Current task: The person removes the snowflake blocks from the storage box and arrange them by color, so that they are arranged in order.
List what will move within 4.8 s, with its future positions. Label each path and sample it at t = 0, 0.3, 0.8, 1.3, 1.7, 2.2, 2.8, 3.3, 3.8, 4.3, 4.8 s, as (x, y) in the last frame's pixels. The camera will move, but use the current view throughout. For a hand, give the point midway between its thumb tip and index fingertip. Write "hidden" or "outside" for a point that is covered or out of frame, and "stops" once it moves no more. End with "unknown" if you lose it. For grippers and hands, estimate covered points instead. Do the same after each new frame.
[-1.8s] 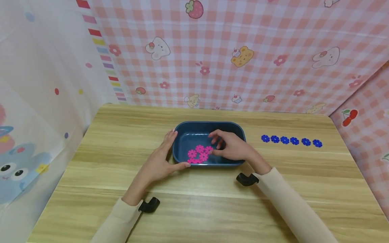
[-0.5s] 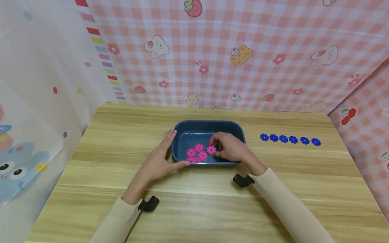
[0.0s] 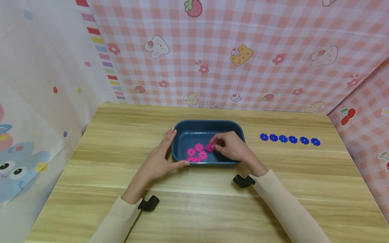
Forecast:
pink snowflake block: (210, 148) (210, 142) (218, 128) (240, 127) (251, 132) (261, 140) (264, 148) stops
right hand: (210, 145) (211, 140) (220, 127) (240, 126) (251, 131) (260, 140) (264, 147) (264, 146) (265, 146) (265, 142) (258, 136)

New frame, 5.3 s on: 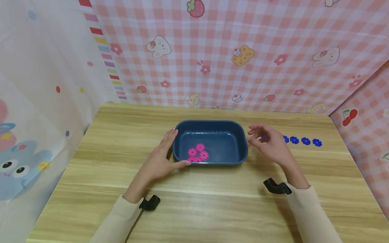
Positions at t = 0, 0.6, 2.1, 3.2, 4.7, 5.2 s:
pink snowflake block: (200, 147) (200, 147) (200, 147) (202, 148) (223, 129) (241, 129)
right hand: (244, 132) (226, 135) (200, 146) (202, 146) (223, 128) (241, 128)

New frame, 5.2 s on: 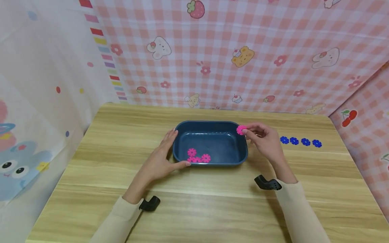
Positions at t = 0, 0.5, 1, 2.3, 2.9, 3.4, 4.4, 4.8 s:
pink snowflake block: (241, 130) (257, 134) (271, 142) (275, 149) stops
right hand: (240, 129) (255, 133) (269, 141) (275, 149) (276, 146) (270, 139) (238, 132) (221, 136)

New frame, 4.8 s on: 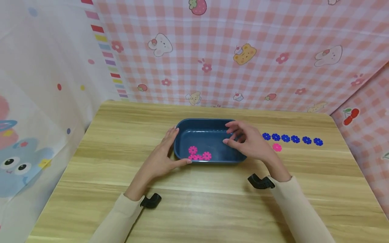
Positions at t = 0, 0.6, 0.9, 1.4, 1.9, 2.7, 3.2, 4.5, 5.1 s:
pink snowflake block: (207, 156) (207, 156) (207, 156) (206, 156) (208, 156) (212, 138) (218, 130) (267, 132) (280, 139)
right hand: (222, 134) (207, 145) (205, 149) (206, 153) (208, 151) (212, 137) (219, 130) (265, 131) (277, 137)

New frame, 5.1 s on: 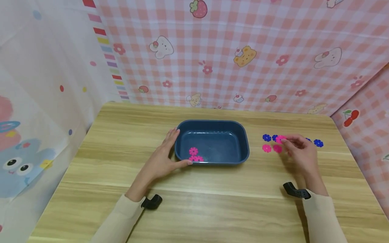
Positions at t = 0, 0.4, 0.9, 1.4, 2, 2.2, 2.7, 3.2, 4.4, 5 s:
pink snowflake block: (281, 140) (289, 149) stops
right hand: (278, 138) (286, 146) (286, 148) (286, 148) (286, 142) (284, 141) (269, 137) (254, 135) (213, 140) (199, 149)

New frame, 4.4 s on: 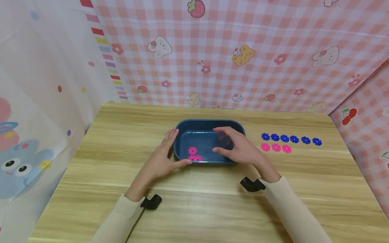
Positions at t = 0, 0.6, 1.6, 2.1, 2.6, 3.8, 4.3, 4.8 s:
pink snowflake block: (199, 159) (199, 159) (197, 157) (196, 151) (200, 139) (228, 136) (243, 134) (259, 135)
right hand: (212, 139) (198, 149) (200, 155) (199, 148) (203, 138) (229, 135) (243, 133) (258, 134)

